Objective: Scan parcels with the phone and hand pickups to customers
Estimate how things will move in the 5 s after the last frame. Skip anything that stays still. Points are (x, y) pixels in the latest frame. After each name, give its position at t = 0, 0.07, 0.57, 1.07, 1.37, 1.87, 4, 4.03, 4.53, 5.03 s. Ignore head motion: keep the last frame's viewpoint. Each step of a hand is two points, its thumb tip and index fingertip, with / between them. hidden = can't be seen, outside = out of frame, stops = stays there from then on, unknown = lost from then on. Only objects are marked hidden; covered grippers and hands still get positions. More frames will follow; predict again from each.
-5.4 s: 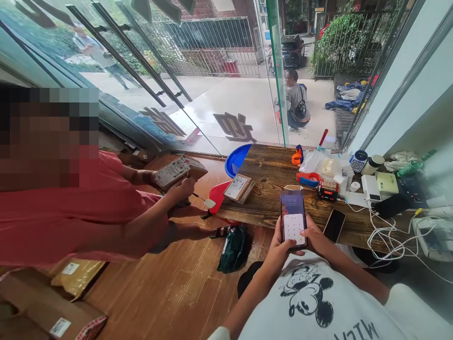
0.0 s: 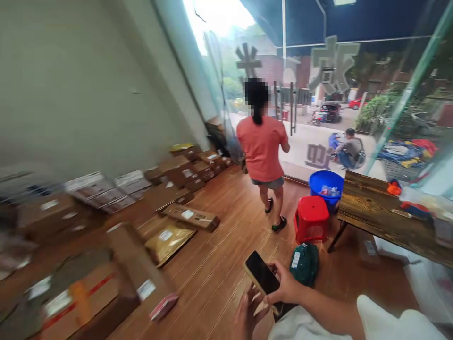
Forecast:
smartphone with pale gold case: (263, 274) (253, 277) (184, 323) (238, 268) (234, 252) (210, 268) hidden hidden hidden hidden
left hand: (242, 294)/(252, 282) (240, 295)/(248, 281) outside/(204, 314) unknown
right hand: (261, 306)/(264, 269) (250, 310)/(255, 270) outside/(197, 302) (243, 279)/(243, 253) (241, 246)/(233, 240) (206, 255)/(210, 267) outside outside unknown

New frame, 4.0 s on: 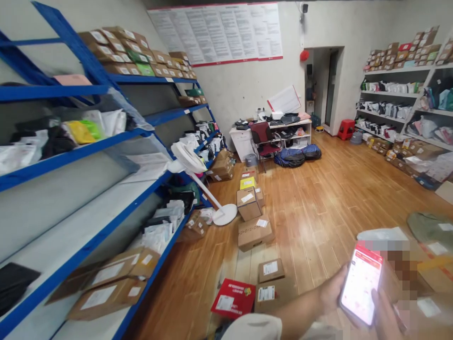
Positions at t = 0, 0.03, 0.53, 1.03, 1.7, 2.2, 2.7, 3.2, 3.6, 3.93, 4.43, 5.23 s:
smartphone with pale gold case: (362, 282) (358, 272) (326, 174) (305, 151) (292, 138) (290, 133) (290, 133) (288, 133) (280, 135) (271, 133) (256, 134) (232, 132)
left hand: (346, 260)/(374, 275) (343, 249)/(369, 264) (317, 169)/(324, 171) (300, 149)/(303, 151) (287, 135)/(289, 139) (285, 130)/(289, 136) (291, 132)/(287, 137) (287, 134)/(284, 136) (278, 135)/(277, 138) (270, 133)/(269, 136) (254, 133)/(253, 138) (231, 131)/(230, 135)
right hand: (362, 275)/(354, 271) (362, 275)/(354, 271) (328, 169)/(326, 169) (304, 145)/(303, 148) (294, 134)/(292, 133) (293, 132)/(292, 131) (293, 133)/(291, 133) (290, 131)/(288, 133) (279, 131)/(280, 136) (272, 129)/(272, 135) (255, 129)/(254, 135) (234, 131)/(233, 133)

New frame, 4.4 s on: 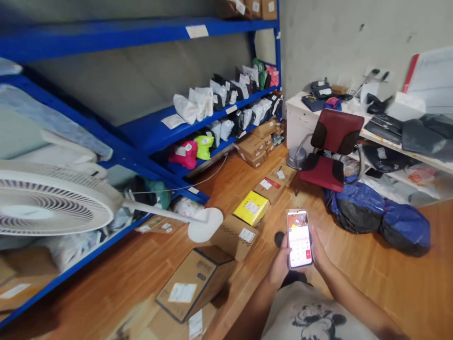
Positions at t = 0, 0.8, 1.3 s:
smartphone with pale gold case: (299, 238) (269, 150) (274, 150)
left hand: (293, 246)/(291, 226) (265, 150)/(265, 150) (271, 150)/(270, 151)
right hand: (310, 223)/(296, 229) (275, 150)/(271, 153) unknown

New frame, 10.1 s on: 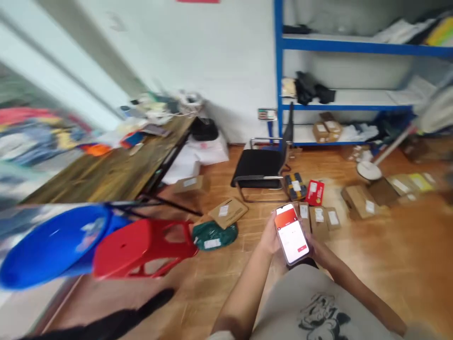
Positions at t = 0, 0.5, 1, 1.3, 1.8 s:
smartphone with pale gold case: (292, 233) (447, 242) outside outside outside
left hand: (278, 207)/(295, 209) (449, 211)/outside outside outside outside
right hand: (301, 235)/(291, 234) outside/(435, 239) outside outside outside

